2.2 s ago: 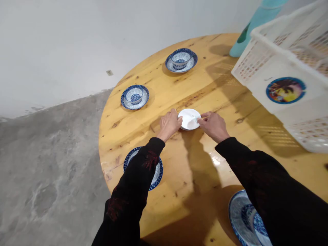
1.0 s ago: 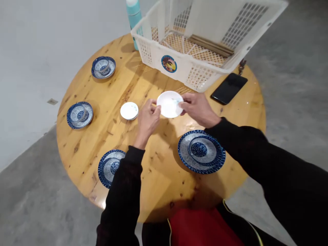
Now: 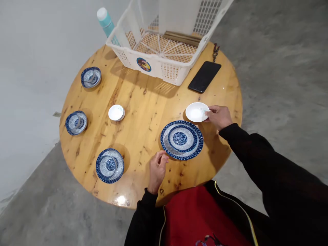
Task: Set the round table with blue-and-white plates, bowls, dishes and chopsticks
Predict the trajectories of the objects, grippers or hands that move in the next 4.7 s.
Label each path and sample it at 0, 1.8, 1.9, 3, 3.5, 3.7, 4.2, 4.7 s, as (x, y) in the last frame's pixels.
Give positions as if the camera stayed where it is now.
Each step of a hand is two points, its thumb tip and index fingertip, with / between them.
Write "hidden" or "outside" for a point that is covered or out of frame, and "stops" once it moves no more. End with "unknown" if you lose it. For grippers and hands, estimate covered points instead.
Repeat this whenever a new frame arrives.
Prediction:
white dish with green motif: (116, 112) (116, 112) (116, 112) (116, 112) (119, 117) (120, 116) (122, 128) (132, 166)
left hand: (164, 155)/(167, 154) (149, 202)/(152, 196) (134, 214)/(138, 208) (109, 209)/(114, 203) (101, 194)/(106, 190) (99, 190)/(106, 187) (94, 182)/(99, 178) (95, 178)/(100, 176)
right hand: (206, 114)/(202, 110) (193, 184)/(192, 178) (170, 202)/(172, 196) (130, 138)/(131, 137) (127, 117)/(129, 120) (129, 116)/(130, 118) (137, 127)/(135, 130) (148, 165)/(148, 166)

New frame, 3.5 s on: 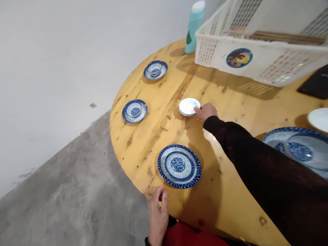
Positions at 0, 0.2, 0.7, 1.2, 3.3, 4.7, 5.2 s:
white dish with green motif: (189, 106) (191, 105) (222, 112) (226, 165) (220, 167) stops
small white dish: hidden hidden (189, 105) (189, 105) (189, 105) (183, 109) (167, 144)
left hand: (165, 192)/(166, 189) (163, 187)/(165, 185) (154, 174)/(157, 172) (156, 170)/(159, 169) (201, 201)/(209, 197) (151, 191)/(159, 187) (147, 188)/(154, 184)
right hand: (195, 109)/(196, 113) (198, 108)/(197, 110) (230, 117)/(226, 121) (234, 171)/(232, 173) unknown

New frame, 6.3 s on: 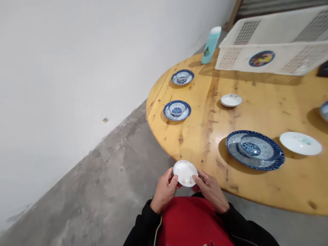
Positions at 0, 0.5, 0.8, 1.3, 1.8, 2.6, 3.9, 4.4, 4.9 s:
small white dish: (185, 173) (188, 148) (194, 130) (195, 121) (195, 120) (196, 120) (190, 121) stops
small white dish: (231, 100) (231, 100) (231, 100) (231, 100) (231, 100) (231, 100) hidden (205, 92) (176, 91)
left hand: (179, 175)/(181, 175) (172, 158)/(176, 154) (159, 144)/(163, 143) (162, 127)/(164, 129) (164, 123)/(166, 126) (164, 119)/(166, 122) (162, 116)/(164, 120) (161, 112)/(164, 115) (156, 112)/(159, 114)
right hand: (192, 175)/(188, 174) (194, 157)/(197, 157) (199, 140)/(201, 140) (198, 131)/(200, 131) (198, 131)/(200, 129) (200, 130)/(203, 131) unknown

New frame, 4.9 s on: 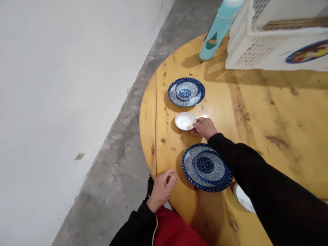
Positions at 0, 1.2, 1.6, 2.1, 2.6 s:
small white dish: (185, 121) (185, 120) (186, 114) stops
left hand: (174, 176)/(177, 174) (169, 176)/(173, 173) (170, 179)/(173, 175) (192, 216)/(192, 207) (212, 236)/(208, 221)
right hand: (191, 127)/(191, 124) (192, 124)/(192, 122) (223, 142)/(220, 140) (235, 239)/(217, 223) outside/(234, 245)

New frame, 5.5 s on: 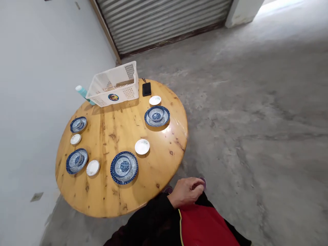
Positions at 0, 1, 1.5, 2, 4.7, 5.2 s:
left hand: (202, 189)/(208, 187) (242, 124)/(241, 123) (213, 96)/(213, 96) (190, 83)/(190, 85) (173, 103)/(173, 109) (173, 105)/(173, 110)

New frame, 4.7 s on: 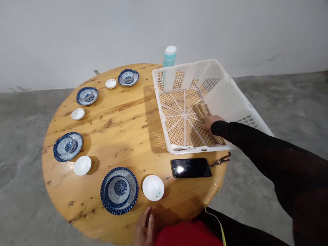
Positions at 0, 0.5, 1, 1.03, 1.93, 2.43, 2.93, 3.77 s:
bunch of wooden chopsticks: (208, 123) (207, 123) (207, 123) (207, 123) hidden hidden (222, 230) outside
left hand: (151, 216)/(152, 209) (150, 215)/(151, 209) (151, 214)/(152, 208) (151, 214)/(152, 209) (150, 216)/(152, 210) (184, 216)/(180, 196) (192, 208)/(192, 209) unknown

